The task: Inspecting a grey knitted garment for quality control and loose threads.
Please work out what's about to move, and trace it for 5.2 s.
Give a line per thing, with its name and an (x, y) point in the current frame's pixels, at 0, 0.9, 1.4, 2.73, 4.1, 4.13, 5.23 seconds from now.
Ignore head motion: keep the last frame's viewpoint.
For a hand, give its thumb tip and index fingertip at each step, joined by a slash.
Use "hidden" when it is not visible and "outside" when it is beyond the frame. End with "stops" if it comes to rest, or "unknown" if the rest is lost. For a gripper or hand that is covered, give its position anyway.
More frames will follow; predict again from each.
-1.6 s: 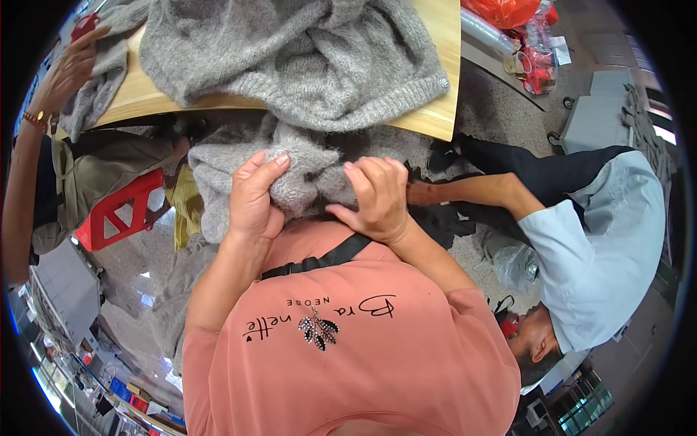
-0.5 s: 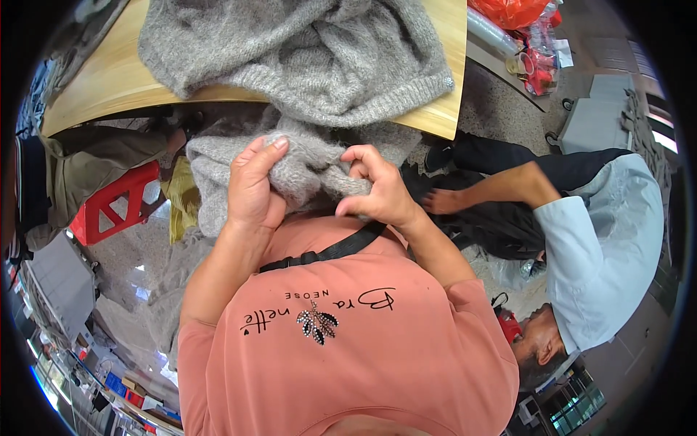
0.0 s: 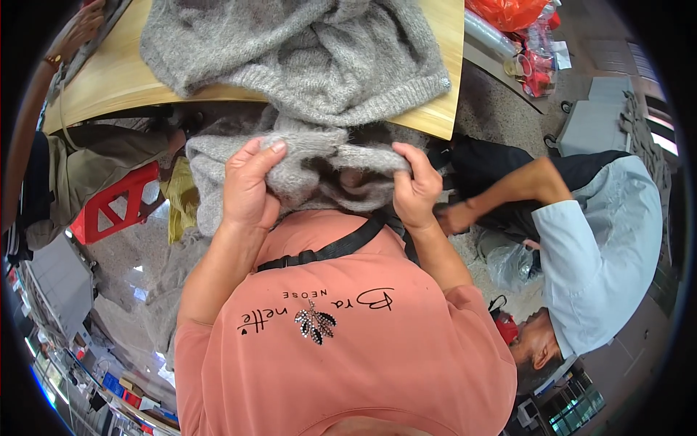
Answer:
grey knitted cardigan: (283, 169) (268, 164) (268, 162) (263, 165) (255, 153) (248, 152) (263, 164)
left hand: (282, 144)/(289, 135) (325, 198)/(323, 186) (323, 201)/(321, 191) (307, 197)/(314, 191) (284, 173)/(283, 166) (291, 178)/(289, 170) (322, 192)/(320, 193)
right hand: (401, 170)/(393, 149) (343, 197)/(338, 192) (353, 201)/(340, 195) (340, 189)/(334, 182) (369, 175)/(359, 143) (360, 186)/(349, 147) (328, 188)/(328, 188)

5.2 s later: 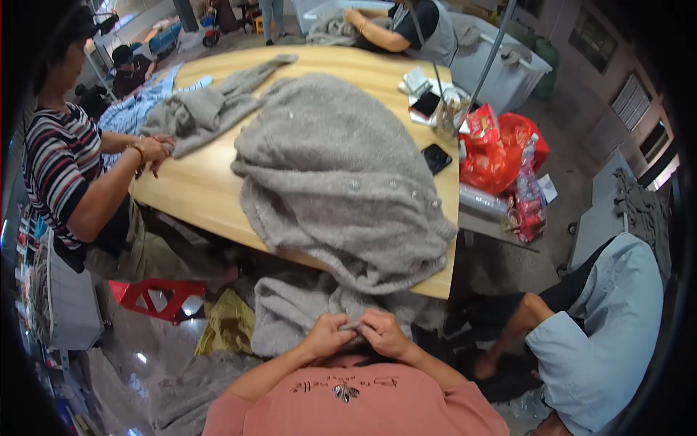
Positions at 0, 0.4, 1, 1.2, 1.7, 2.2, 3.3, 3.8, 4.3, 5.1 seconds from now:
grey knitted cardigan: (316, 307) (316, 302) (337, 310) (339, 312) (344, 316) (347, 314) (327, 300) stops
left hand: (354, 333)/(353, 333) (352, 324)/(354, 323) (335, 301)/(340, 297) (336, 302)/(341, 299) (335, 309)/(342, 303) (342, 312)/(345, 305) (358, 323)/(361, 323) (354, 327)/(356, 321) (352, 325)/(355, 317) (349, 322)/(351, 318)
right hand: (360, 329)/(360, 329) (357, 319)/(357, 315) (399, 325)/(397, 313) (405, 317)/(402, 309) (427, 338)/(426, 328) (438, 307)/(433, 299) (371, 333)/(368, 325) (370, 323)/(364, 318) (373, 327)/(365, 317) (372, 333)/(365, 321)

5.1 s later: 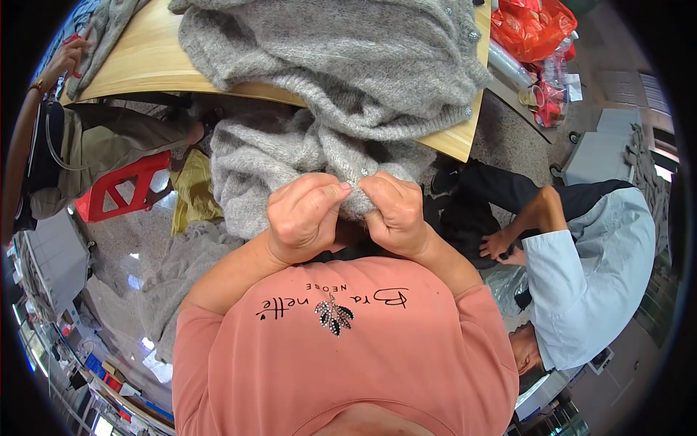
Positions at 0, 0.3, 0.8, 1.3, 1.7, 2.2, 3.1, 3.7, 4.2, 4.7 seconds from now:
grey knitted cardigan: (296, 158) (296, 158) (300, 165) (303, 180) (204, 174) (87, 407) hidden hidden hidden hidden
grey knitted cardigan: (109, 33) (109, 33) (109, 33) (109, 33) (109, 33) (109, 33) (109, 33) hidden outside outside
left hand: (337, 191)/(342, 187) (336, 186)/(346, 180) (290, 204)/(299, 199) (315, 160)/(305, 139) (91, 214)/(88, 213) unknown
right hand: (370, 206)/(362, 190) (366, 199)/(367, 190) (349, 218)/(337, 202) (354, 208)/(357, 207) (385, 196)/(387, 193) (366, 173)/(370, 169) (376, 190)/(380, 184) (415, 233)/(397, 178) (521, 250)/(495, 158) (505, 195)/(501, 159)

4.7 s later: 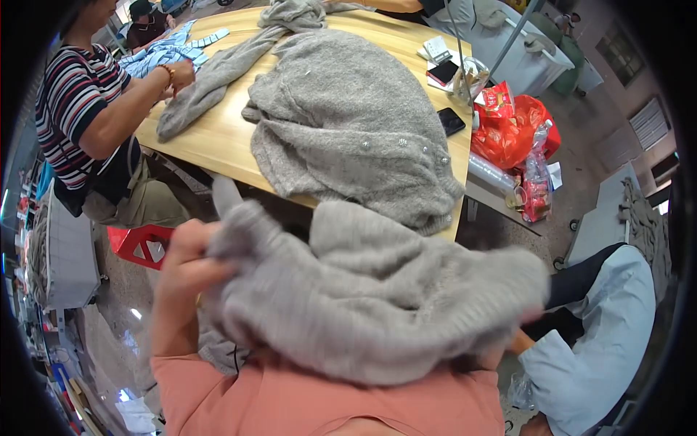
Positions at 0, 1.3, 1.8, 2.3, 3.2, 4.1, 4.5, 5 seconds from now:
grey knitted cardigan: (365, 300) (354, 263) (356, 267) (357, 269) (355, 268) (363, 274) (371, 269) (354, 272)
left hand: (239, 270)/(239, 261) (363, 285)/(367, 282) (351, 271)/(356, 266) (355, 285)/(360, 276) (330, 246)/(336, 242) (339, 285)/(339, 285) (343, 281)/(343, 275) (337, 253)/(338, 252)
right hand: (472, 268)/(468, 243) (364, 269)/(362, 267) (367, 276)/(365, 277) (365, 268)/(360, 273) (376, 300)/(379, 282) (344, 283)/(348, 284) (357, 270)/(357, 272) (372, 291)/(375, 273)

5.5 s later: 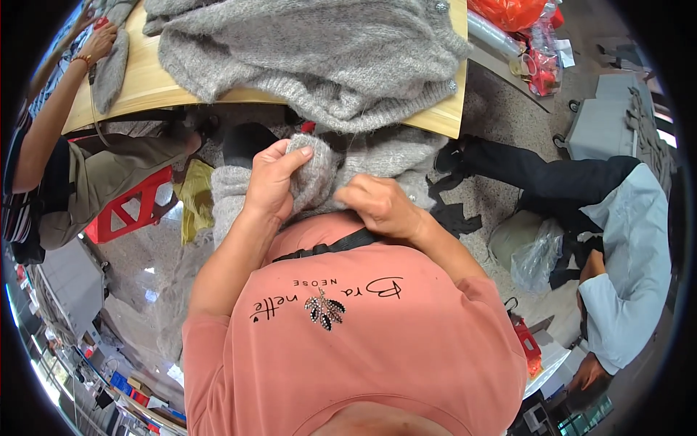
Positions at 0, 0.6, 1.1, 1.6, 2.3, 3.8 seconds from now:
left hand: (310, 149)/(312, 147) (332, 176)/(334, 179) (330, 185)/(333, 178) (324, 189)/(331, 180) (315, 183)/(326, 173) (310, 171)/(312, 166)
right hand: (358, 197)/(347, 189) (350, 186)/(347, 178) (351, 190)/(344, 184) (351, 186)/(345, 180) (347, 183)/(347, 179) (371, 158)/(367, 139)

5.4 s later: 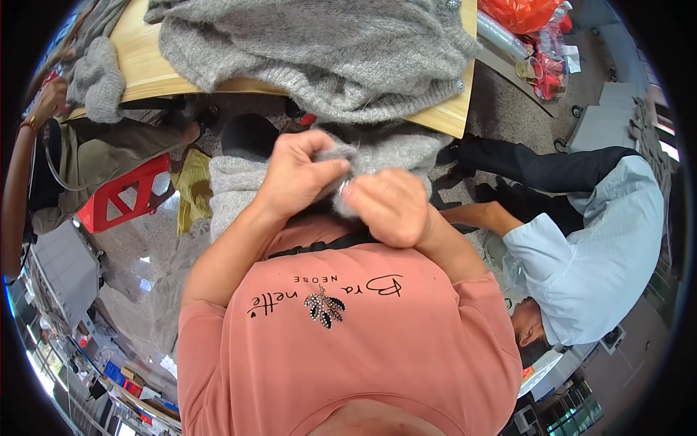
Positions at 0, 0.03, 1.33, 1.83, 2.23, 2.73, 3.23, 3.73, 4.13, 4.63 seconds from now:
left hand: (345, 165)/(340, 166) (346, 166)/(341, 168) (321, 175)/(324, 168) (319, 173)/(325, 171) (321, 176)/(323, 175) (318, 171)/(324, 168) (310, 161)/(314, 158) (319, 181)/(321, 178) (317, 172)/(319, 168) (301, 171)/(301, 164)
right hand: (359, 200)/(351, 194) (359, 195)/(352, 188) (357, 175)/(336, 160) (356, 184)/(343, 172) (359, 188)/(339, 168) (357, 183)/(348, 168) (341, 169)/(334, 157) (343, 197)/(339, 180) (343, 177)/(335, 162) (378, 163)/(376, 150)

